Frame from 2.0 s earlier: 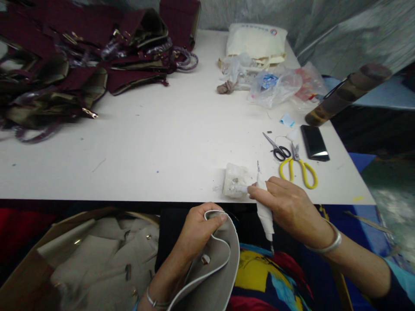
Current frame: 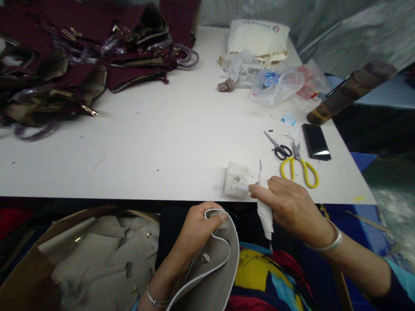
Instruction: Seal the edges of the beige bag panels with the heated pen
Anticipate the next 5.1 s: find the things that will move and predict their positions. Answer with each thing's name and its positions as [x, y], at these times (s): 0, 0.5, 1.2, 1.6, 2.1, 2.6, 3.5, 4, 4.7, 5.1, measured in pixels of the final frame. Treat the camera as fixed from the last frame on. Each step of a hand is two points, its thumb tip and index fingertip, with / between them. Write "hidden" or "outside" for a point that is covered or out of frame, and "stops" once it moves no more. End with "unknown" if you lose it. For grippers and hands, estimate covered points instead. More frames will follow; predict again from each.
white wrapped heated pen: [265, 210] [276, 201] [279, 193] [292, 208] [278, 215] [282, 216] [277, 209] [284, 219] [273, 215] [280, 218]
beige bag: [210, 263] [210, 263] [219, 264] [227, 267] [222, 268] [218, 275] [226, 281] [224, 274] [216, 269] [216, 274]
small white tube with red logo: [246, 187] [252, 183] [256, 175] stops
left hand: [226, 215]/[224, 216] [226, 215]/[224, 216] [230, 217]/[229, 217] [234, 216]/[234, 217] [234, 214]/[233, 214] [232, 218]/[231, 216] [240, 225]/[238, 225] [236, 221]/[230, 221] [231, 216]/[226, 216] [230, 219]/[225, 216]
right hand: [269, 192]/[253, 194] [262, 189]/[257, 183] [263, 180]/[263, 167] [263, 199]/[263, 195] [250, 202]/[253, 196] [253, 202]/[254, 198] [253, 209]/[253, 215] [259, 212]/[254, 215] [249, 201]/[249, 197] [252, 202]/[251, 199]

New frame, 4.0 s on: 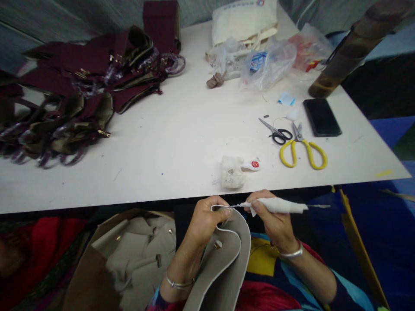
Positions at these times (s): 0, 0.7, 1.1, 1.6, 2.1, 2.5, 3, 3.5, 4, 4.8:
white wrapped heated pen: [278, 206] [265, 203] [270, 205] [270, 199] [266, 201] [276, 257] [275, 237] [262, 252] [257, 247] [264, 245]
beige bag: [222, 259] [214, 255] [214, 260] [217, 273] [216, 273] [218, 269] [223, 284] [226, 307] [222, 305] [218, 298]
left hand: [232, 211]/[228, 212] [227, 208]/[223, 208] [226, 210]/[223, 208] [228, 221]/[225, 217] [230, 218]/[226, 214] [230, 215]/[225, 212] [229, 222]/[228, 222] [235, 241]/[230, 230] [232, 237]/[226, 228] [225, 232]/[225, 231]
right hand: [251, 201]/[248, 204] [241, 191]/[240, 188] [242, 192]/[242, 189] [243, 203]/[243, 210] [239, 204]/[239, 209] [242, 240]/[240, 237] [246, 221]/[240, 210] [233, 243]/[236, 232] [232, 236]/[236, 230] [237, 230]/[238, 215]

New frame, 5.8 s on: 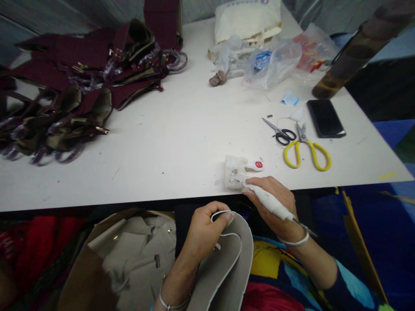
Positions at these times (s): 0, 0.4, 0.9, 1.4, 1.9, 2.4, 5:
white wrapped heated pen: [270, 203] [280, 199] [278, 204] [292, 203] [288, 244] outside hidden
beige bag: [224, 261] [221, 276] [221, 282] [218, 283] [208, 291] hidden hidden
left hand: [229, 215]/[230, 216] [231, 216]/[233, 215] [233, 219]/[234, 217] [230, 217]/[230, 215] [217, 217]/[214, 213] outside outside
right hand: [245, 192]/[244, 186] [252, 198]/[249, 199] [250, 205]/[247, 208] [261, 201]/[257, 202] [253, 222]/[255, 215] [254, 288]/[260, 269] unknown

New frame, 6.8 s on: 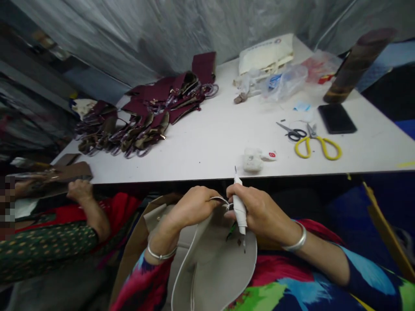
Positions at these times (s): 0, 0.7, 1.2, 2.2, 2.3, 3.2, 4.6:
white wrapped heated pen: [239, 206] [245, 202] [250, 191] [305, 170] [302, 164] [285, 168] [281, 161]
beige bag: [214, 259] [211, 245] [215, 232] hidden hidden [246, 203] [255, 213]
left hand: [219, 200]/[224, 208] [225, 199]/[221, 209] [232, 195]/[239, 190] unknown
right hand: [228, 214]/[228, 199] [234, 202]/[234, 195] [232, 189]/[240, 183] [288, 159]/[278, 158] [282, 157]/[275, 159] [264, 164]/[264, 160] [263, 166]/[265, 173]

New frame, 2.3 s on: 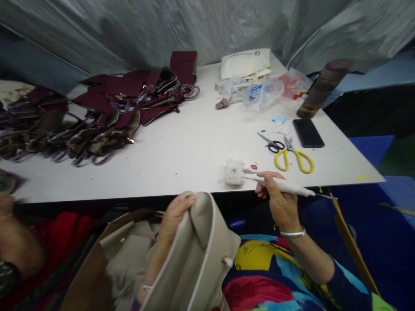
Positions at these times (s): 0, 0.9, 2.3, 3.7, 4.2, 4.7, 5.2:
white wrapped heated pen: [287, 186] [270, 189] [264, 179] [260, 191] [267, 177] [262, 180] [258, 185]
beige bag: hidden [228, 227] [239, 241] [226, 235] [229, 239] [230, 241] [230, 243]
right hand: [267, 177]/[259, 177] [247, 181]/[247, 178] [247, 184]/[249, 192] [239, 183]/[240, 180] [247, 180]/[247, 186] [241, 184]/[243, 190] [239, 192]/[240, 194]

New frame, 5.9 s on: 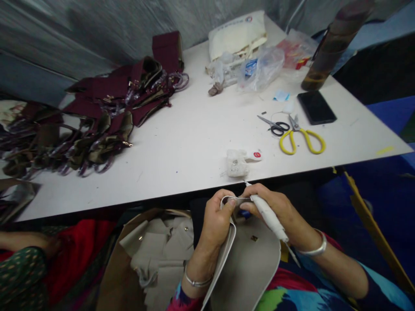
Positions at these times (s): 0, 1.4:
white wrapped heated pen: [269, 217] [222, 285]
beige bag: [243, 255] [162, 239]
left hand: [238, 200]/[236, 201] [111, 236]/[107, 238]
right hand: [247, 207]/[243, 199] [207, 272]/[196, 270]

